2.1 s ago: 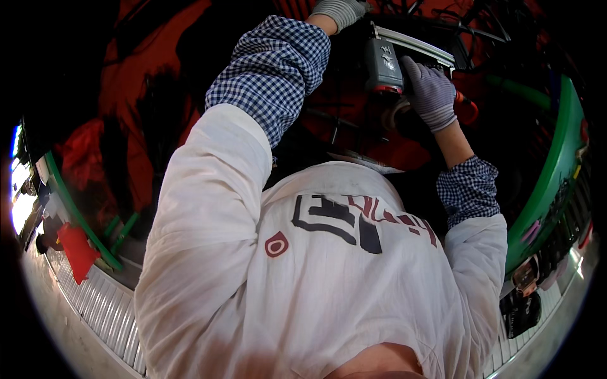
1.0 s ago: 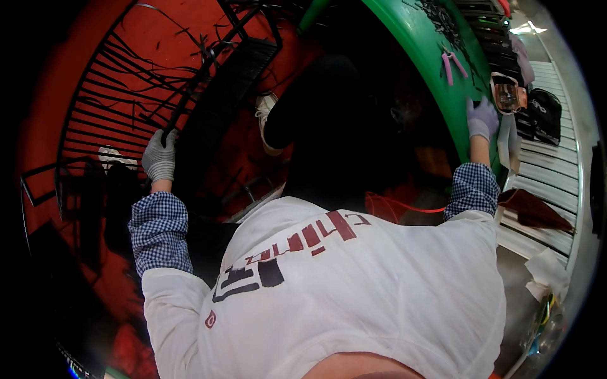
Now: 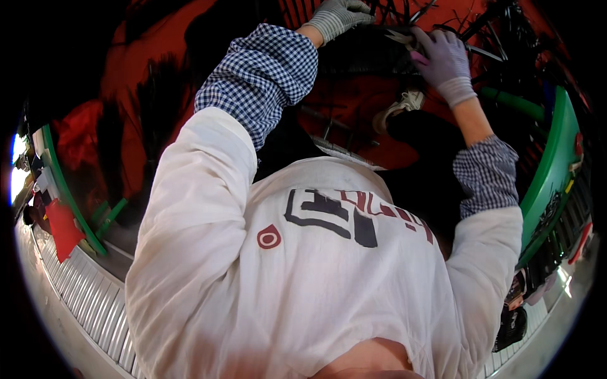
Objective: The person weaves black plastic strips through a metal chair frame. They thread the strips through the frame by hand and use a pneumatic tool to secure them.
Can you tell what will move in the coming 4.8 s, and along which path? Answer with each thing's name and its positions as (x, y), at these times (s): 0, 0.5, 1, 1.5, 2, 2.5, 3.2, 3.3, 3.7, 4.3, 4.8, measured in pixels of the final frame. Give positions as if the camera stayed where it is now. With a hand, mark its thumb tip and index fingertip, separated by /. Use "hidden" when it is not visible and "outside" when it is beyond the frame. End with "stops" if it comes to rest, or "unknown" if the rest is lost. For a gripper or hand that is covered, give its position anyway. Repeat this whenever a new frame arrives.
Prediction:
pink-handled snips: (410, 47) (388, 43) (389, 38) (574, 171) (555, 192) (537, 208) stops
black metal chair frame: (370, 33) (366, 37) (368, 38) (373, 17) (374, 12) (395, 4) (366, 1) (367, 11) outside (417, 16) (421, 10)
black plastic strip: hidden hidden hidden hidden hidden hidden (426, 43) (451, 116) (453, 332) (385, 25) (418, 11)
left hand: (374, 18)/(367, 17) (371, 19)/(364, 16) (370, 10)/(366, 6) (367, 35)/(348, 22) (337, 70)/(338, 59) unknown
right hand: (415, 50)/(414, 24) (391, 45)/(386, 22) (395, 38)/(387, 17) (569, 153)/(583, 163) unknown

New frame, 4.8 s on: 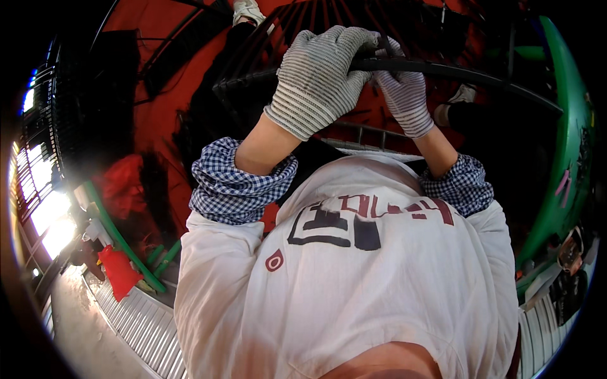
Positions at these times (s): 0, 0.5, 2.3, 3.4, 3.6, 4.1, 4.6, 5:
black metal chair frame: (379, 57) (385, 57) (369, 79) (369, 78) (376, 77) (364, 87) (366, 91) (371, 88)
black plastic strip: (383, 47) (370, 73) (366, 109) hidden hidden (367, 67) (362, 54) (376, 59)
left hand: (368, 67)/(368, 38) (362, 65)/(373, 43) (373, 99)/(372, 80) (372, 101)/(361, 79) (378, 101)/(361, 81) (366, 107)/(352, 90) (368, 110)/(353, 87) (367, 107)/(364, 81)
right hand: (367, 62)/(369, 33) (371, 82)/(368, 81) (473, 92)/(454, 57) unknown

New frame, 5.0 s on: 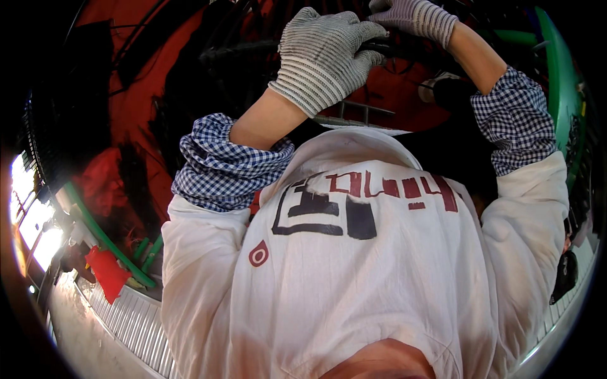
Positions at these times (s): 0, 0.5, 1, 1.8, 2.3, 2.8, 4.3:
black metal chair frame: (379, 43) (384, 42) (392, 39) (389, 43) (362, 17) outside (341, 8)
black plastic strip: (379, 19) (392, 61) (403, 121) (417, 20) (453, 4) hidden outside
left hand: (378, 60)/(374, 33) (380, 57)/(372, 41) (383, 53)/(380, 30) (392, 59)/(372, 42) (410, 78)/(390, 52) (411, 50)/(392, 25) outside
right hand: (364, 21)/(380, 31) (387, 86)/(388, 75) (412, 63)/(396, 73) (403, 7)/(396, 11) outside unknown

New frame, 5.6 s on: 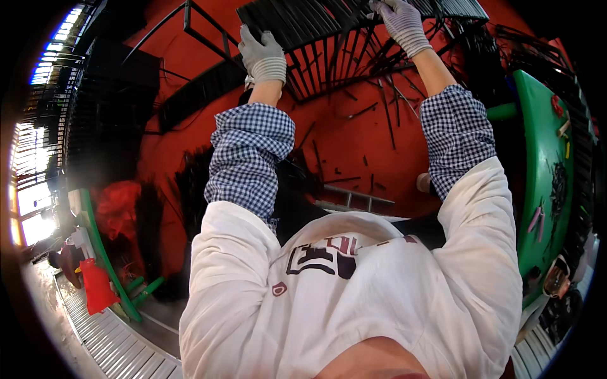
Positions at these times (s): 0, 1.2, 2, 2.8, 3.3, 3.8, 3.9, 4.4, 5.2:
black metal chair frame: (351, 38) (339, 29) (359, 96) (352, 105) (338, 117) (344, 98) (343, 93) (348, 96) (349, 98)
black plastic strip: (381, 11) (371, 6) (407, 66) (404, 94) (383, 100) (375, 69) (375, 62) (368, 57) (361, 71)
left hand: (268, 29)/(243, 25) (270, 26)/(244, 19) (298, 133)/(276, 111) (278, 99)/(274, 100) (273, 113)/(270, 112) (278, 117)/(280, 122) (275, 115)/(278, 119) (285, 113)/(283, 120) (283, 114)/(276, 113)
right hand: (378, 4)/(378, 4) outside/(367, 2) (388, 38)/(387, 42) (393, 90)/(385, 80) (373, 98)/(370, 93) (353, 56)/(354, 56) (363, 51)/(369, 52) (370, 50)/(371, 48) (371, 57)/(373, 60)

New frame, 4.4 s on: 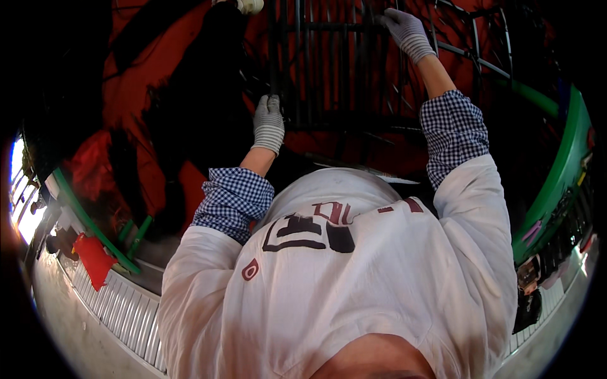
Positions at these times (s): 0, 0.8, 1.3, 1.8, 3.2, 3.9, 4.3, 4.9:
black metal chair frame: (351, 71) (353, 80) (360, 89) (368, 99) (365, 100) (363, 103) (367, 102) (372, 100)
black plastic strip: (383, 24) (374, 54) (364, 65) (367, 87) (370, 92) (365, 98) (365, 83) (366, 69)
left hand: (276, 91)/(272, 91) (272, 86)/(262, 79) (341, 89)/(348, 74) (355, 95)/(352, 83) (353, 94)/(348, 84) (350, 100)/(347, 91) (349, 101)/(346, 89) (369, 104)/(366, 90)
right hand: (387, 17)/(389, 13) (391, 42)/(393, 45) (373, 62)/(375, 54) (374, 83)/(377, 76) (379, 87)/(375, 80) (372, 94)/(370, 94) (368, 84)/(367, 83) (369, 69)/(369, 67)

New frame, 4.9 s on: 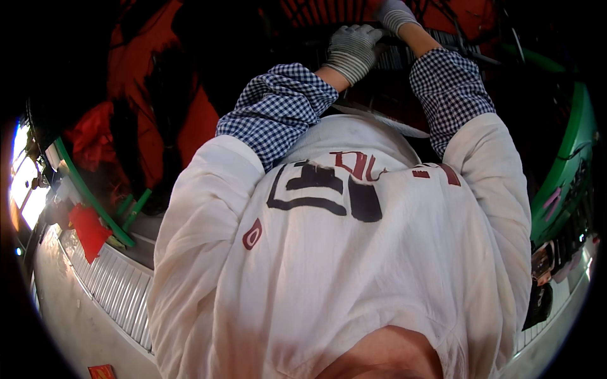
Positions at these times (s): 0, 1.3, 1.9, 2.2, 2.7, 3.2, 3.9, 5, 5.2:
black metal chair frame: (389, 40) (389, 51) (392, 47) (398, 48) (389, 45) (408, 46) (410, 41) (382, 49) (395, 48)
black plastic strip: (381, 19) (398, 50) (426, 35) (384, 30) (391, 37) (412, 38) (407, 15) (389, 33) hidden
left hand: (385, 44)/(381, 29) (383, 54)/(384, 43) (386, 47)/(372, 36) (374, 48)/(371, 33) (380, 48)/(380, 38) (403, 45)/(405, 33) (402, 23)/(391, 14) (378, 13)/(382, 20) (383, 2)/(389, 11)
right hand: (384, 18)/(385, 17) (391, 58)/(383, 55) (381, 19)/(381, 24) (381, 28)/(382, 25) (402, 39)/(394, 28) (425, 43)/(418, 32) (407, 10)/(407, 11) (400, 36)/(400, 35) (409, 24)/(407, 29)

